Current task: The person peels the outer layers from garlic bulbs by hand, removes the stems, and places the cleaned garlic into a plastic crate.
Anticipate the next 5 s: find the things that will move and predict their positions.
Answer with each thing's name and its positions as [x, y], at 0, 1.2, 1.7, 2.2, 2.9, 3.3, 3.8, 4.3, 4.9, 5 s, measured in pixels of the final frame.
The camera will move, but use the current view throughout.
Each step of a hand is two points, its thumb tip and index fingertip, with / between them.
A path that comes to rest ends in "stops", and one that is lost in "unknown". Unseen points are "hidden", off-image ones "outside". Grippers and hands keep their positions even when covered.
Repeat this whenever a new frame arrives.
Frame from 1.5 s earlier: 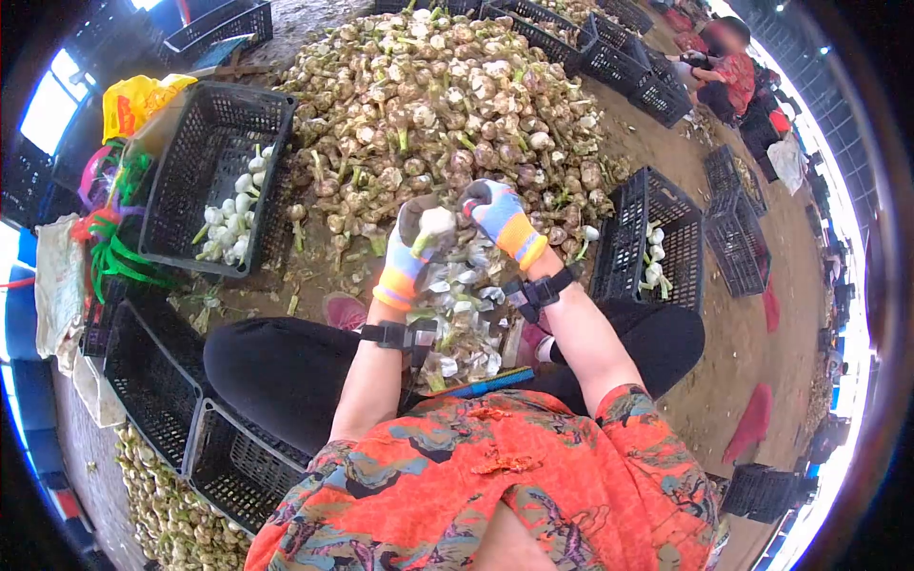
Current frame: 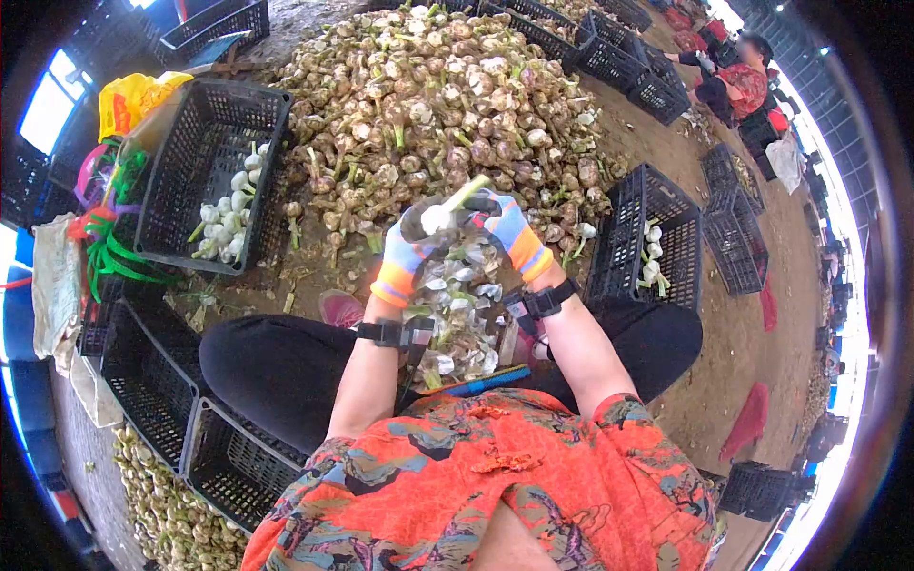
garlic bulb with stem: [438, 217] [438, 223] [448, 221] [436, 226] [420, 217] [409, 215] [407, 216] [415, 223] [399, 231] [372, 220]
small red-handled knife: [478, 218] [458, 218] [469, 218] [480, 218] [457, 210] [429, 227] [446, 222] [434, 227] [427, 259] [429, 254]
left hand: [450, 236]/[441, 200] [458, 237]/[440, 196] [453, 232]/[446, 201] [452, 246]/[445, 196] [406, 207]/[413, 189] [407, 205]/[402, 188] [396, 202]/[400, 189] [405, 207]/[409, 192] [371, 209]/[383, 194] [338, 210]/[356, 197]
right hand: [466, 217]/[460, 198] [455, 218]/[455, 195] [478, 213]/[477, 199] [472, 221]/[465, 199] [460, 204]/[465, 194] [434, 224]/[430, 207] [446, 220]/[447, 212] [432, 222]/[443, 215] [421, 261]/[416, 254] [439, 305]/[440, 301]

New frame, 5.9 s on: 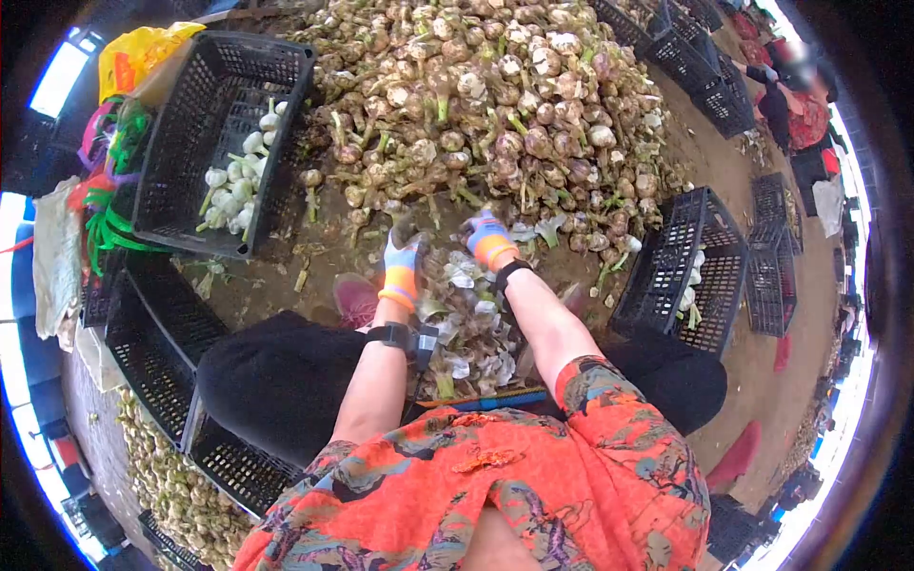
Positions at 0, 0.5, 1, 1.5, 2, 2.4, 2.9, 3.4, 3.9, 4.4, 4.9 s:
garlic bulb with stem: hidden [455, 226] [475, 248] [473, 241] [472, 237] [491, 248] [467, 253] [436, 242] hidden hidden hidden
small red-handled knife: [480, 230] [489, 210] [509, 241] [516, 244] [518, 248] [509, 250] [497, 253] [493, 238] [491, 225] [488, 214] [513, 244]
left hand: [421, 238]/[406, 216] [471, 244]/[445, 200] [486, 265]/[469, 221] [483, 253]/[466, 217] [477, 246]/[475, 221] [499, 279]/[493, 229] [481, 264]/[465, 218] [407, 229]/[436, 206] [345, 203]/[354, 186] [464, 239]/[444, 202] [478, 262]/[457, 212]
right hand: [471, 237]/[464, 227] [474, 207]/[472, 194] [492, 240]/[486, 225] [501, 249]/[495, 235] [507, 249]/[504, 226] [542, 217]/[539, 211] [494, 252]/[491, 235] [507, 243]/[507, 240] [478, 212]/[490, 199] [472, 218]/[465, 213] [498, 243]/[492, 230]

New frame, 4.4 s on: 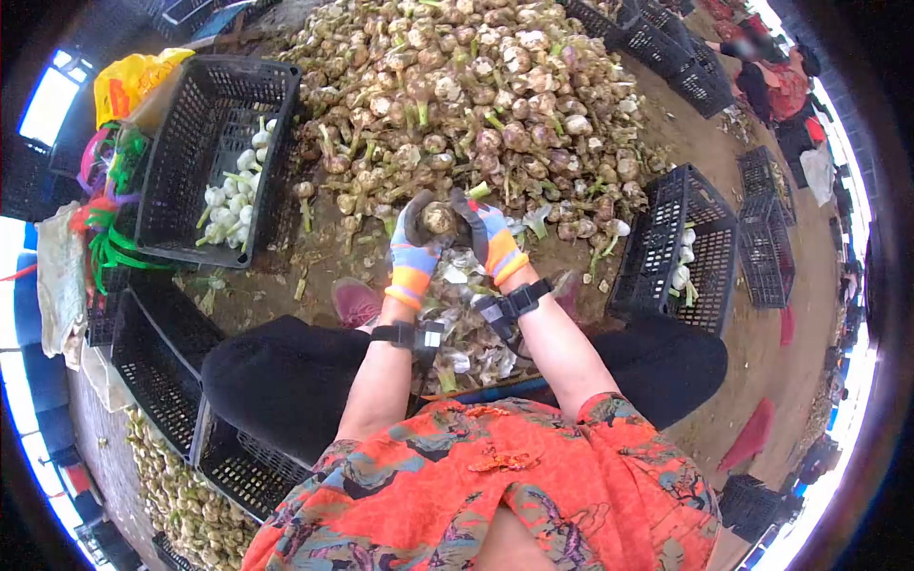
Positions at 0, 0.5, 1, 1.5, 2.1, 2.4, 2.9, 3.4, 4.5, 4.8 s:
garlic bulb with stem: [440, 218] [446, 195] [450, 194] [456, 195] [448, 208] [449, 213] [453, 208] [453, 223] [381, 232] [625, 198]
small red-handled knife: [471, 206] [494, 226] [486, 226] [490, 240] [483, 244] hidden hidden hidden hidden hidden
left hand: [449, 229]/[428, 196] [462, 245]/[439, 201] [462, 243]/[438, 202] [454, 234]/[438, 202] [415, 214]/[437, 207] [436, 215]/[444, 211] [458, 254]/[461, 210] [479, 274]/[463, 213] [390, 208]/[399, 202] [527, 192]/[532, 176]
right hand: [456, 210]/[450, 207] [479, 225]/[472, 214] [474, 223]/[469, 208] [482, 237]/[477, 222] [473, 241]/[467, 221] [475, 235]/[470, 220] [529, 212]/[528, 208] [476, 252]/[476, 239] [505, 224]/[505, 220] [493, 221]/[494, 218]

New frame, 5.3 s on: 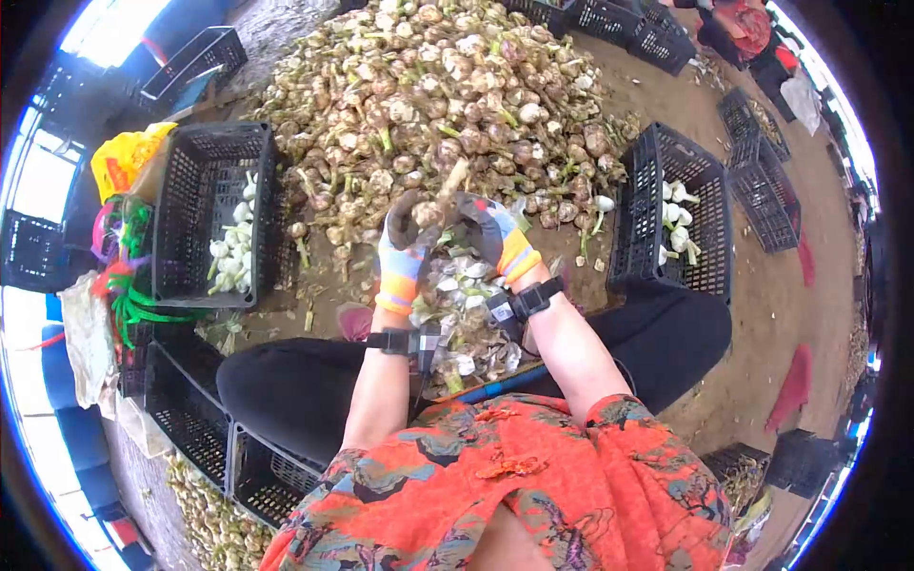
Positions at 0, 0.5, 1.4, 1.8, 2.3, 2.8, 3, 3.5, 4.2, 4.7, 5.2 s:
garlic bulb with stem: [430, 213] [419, 230] [421, 236] [413, 247] [410, 228] [390, 226] [370, 227] [313, 226] [209, 237] stops
garlic bulb with stem: hidden hidden hidden hidden hidden hidden hidden hidden [371, 216] [399, 222] [412, 227]
small red-handled knife: hidden [457, 226] [450, 233] [448, 235] [440, 218] [449, 223] [452, 224] [436, 217] [409, 205] [431, 215] [444, 217]
left hand: [435, 228]/[418, 199] [430, 245]/[408, 211] [435, 248]/[423, 221] [436, 261]/[421, 215] [398, 233]/[394, 214] [377, 237]/[371, 215] [357, 236]/[349, 216] [297, 246]/[305, 229] [369, 225]/[352, 207] [404, 234]/[381, 205] [422, 238]/[397, 204]
right hand: [458, 209]/[453, 201] [439, 226]/[435, 217] [467, 205]/[461, 194] [443, 236]/[433, 221] [439, 217]/[446, 203] [476, 240]/[484, 227] [445, 228]/[442, 224] [415, 228]/[415, 216] [392, 207]/[391, 209] [416, 214]/[410, 204] [430, 228]/[419, 222]

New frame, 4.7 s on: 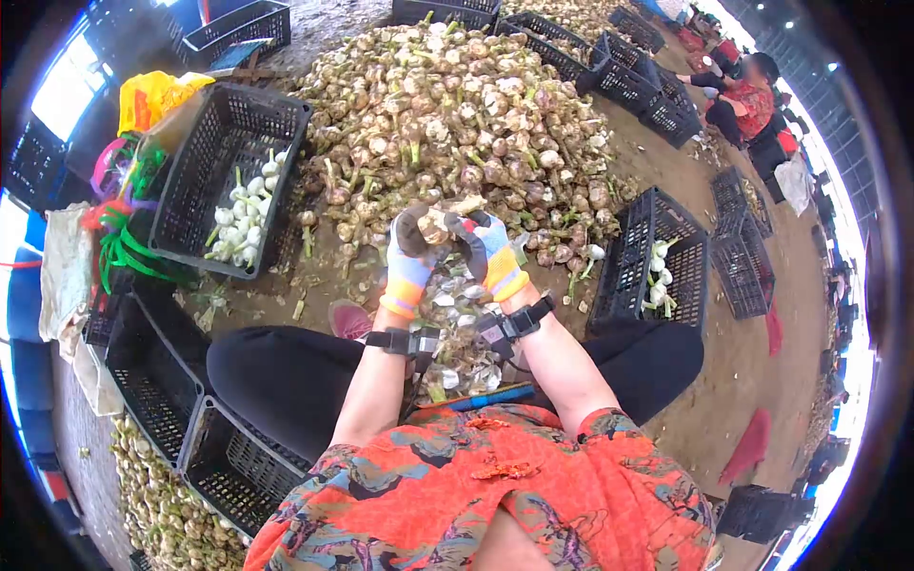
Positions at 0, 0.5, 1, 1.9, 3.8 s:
garlic bulb with stem: [436, 224] [448, 230] [443, 218] [434, 232] [578, 166]
left hand: [438, 236]/[422, 205] [452, 243]/[438, 207] [444, 230]/[422, 206] [447, 249]/[436, 209] [496, 165]/[497, 153]
right hand: [455, 220]/[449, 210] [466, 234]/[456, 227] [463, 237]/[457, 220] [494, 228]/[496, 210] [462, 170]/[478, 162]

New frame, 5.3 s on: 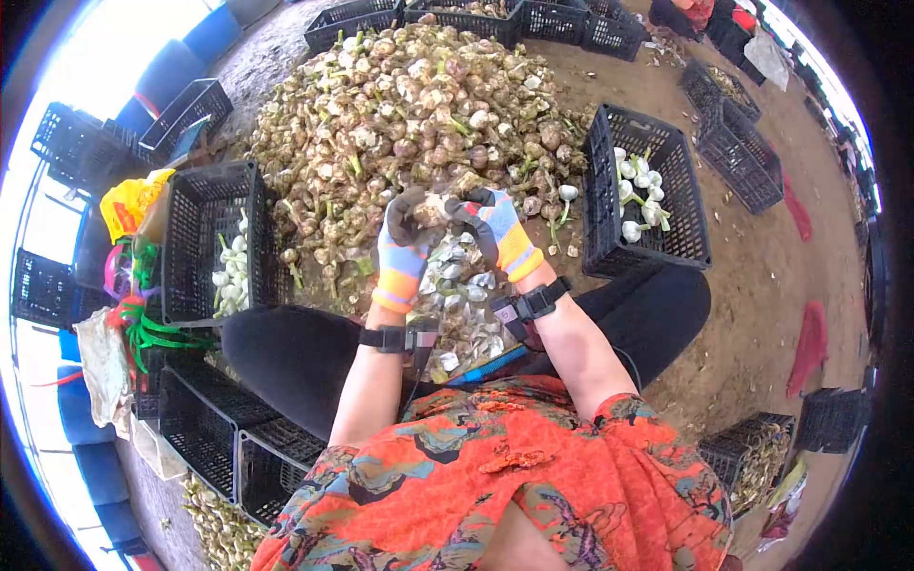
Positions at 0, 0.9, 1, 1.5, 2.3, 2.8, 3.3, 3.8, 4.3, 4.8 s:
garlic bulb with stem: [431, 211] [422, 233] [413, 233] [419, 246] [365, 219] [310, 226] hidden hidden hidden hidden
small red-handled knife: [470, 210] [472, 218] [472, 219] hidden hidden hidden hidden hidden [405, 191] [414, 215]
left hand: [439, 226]/[420, 195] [427, 239]/[420, 210] [430, 243]/[413, 205] [442, 254]/[417, 210] [349, 222]/[362, 205] [297, 235]/[312, 217] [356, 206]/[366, 194] [358, 242]/[361, 239] [398, 219]/[378, 200] [396, 226]/[375, 205]
right hand: [456, 211]/[449, 199] [476, 205]/[475, 201] [465, 217]/[468, 210] [430, 237]/[428, 222] [462, 255]/[466, 249] [423, 242]/[419, 239] [433, 119]/[433, 113] [443, 141]/[459, 130] [393, 196]/[389, 195] [403, 213]/[399, 203]

